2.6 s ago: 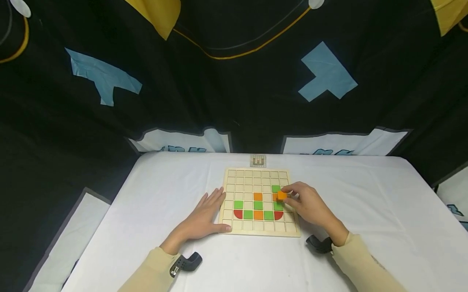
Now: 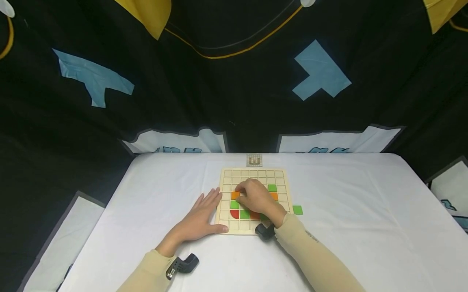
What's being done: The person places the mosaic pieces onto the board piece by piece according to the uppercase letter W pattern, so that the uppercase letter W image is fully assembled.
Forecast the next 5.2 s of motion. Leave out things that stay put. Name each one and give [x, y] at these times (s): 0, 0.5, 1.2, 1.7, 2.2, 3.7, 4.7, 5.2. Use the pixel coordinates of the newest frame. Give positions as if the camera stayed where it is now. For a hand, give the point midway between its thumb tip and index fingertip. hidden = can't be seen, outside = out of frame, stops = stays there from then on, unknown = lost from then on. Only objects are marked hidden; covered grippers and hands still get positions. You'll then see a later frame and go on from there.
right hand: [231, 195] [231, 194] [233, 193] [249, 191] [272, 194] [293, 209] [294, 207] [292, 202]

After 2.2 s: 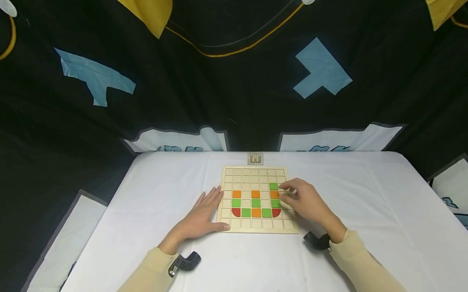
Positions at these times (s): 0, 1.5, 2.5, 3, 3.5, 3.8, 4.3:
green square tile: hidden [299, 209] [299, 206] [297, 200] [288, 195] [279, 192] [266, 189]
right hand: [274, 192] [294, 207] [295, 205] [293, 200] [284, 195] [275, 192] [262, 189]

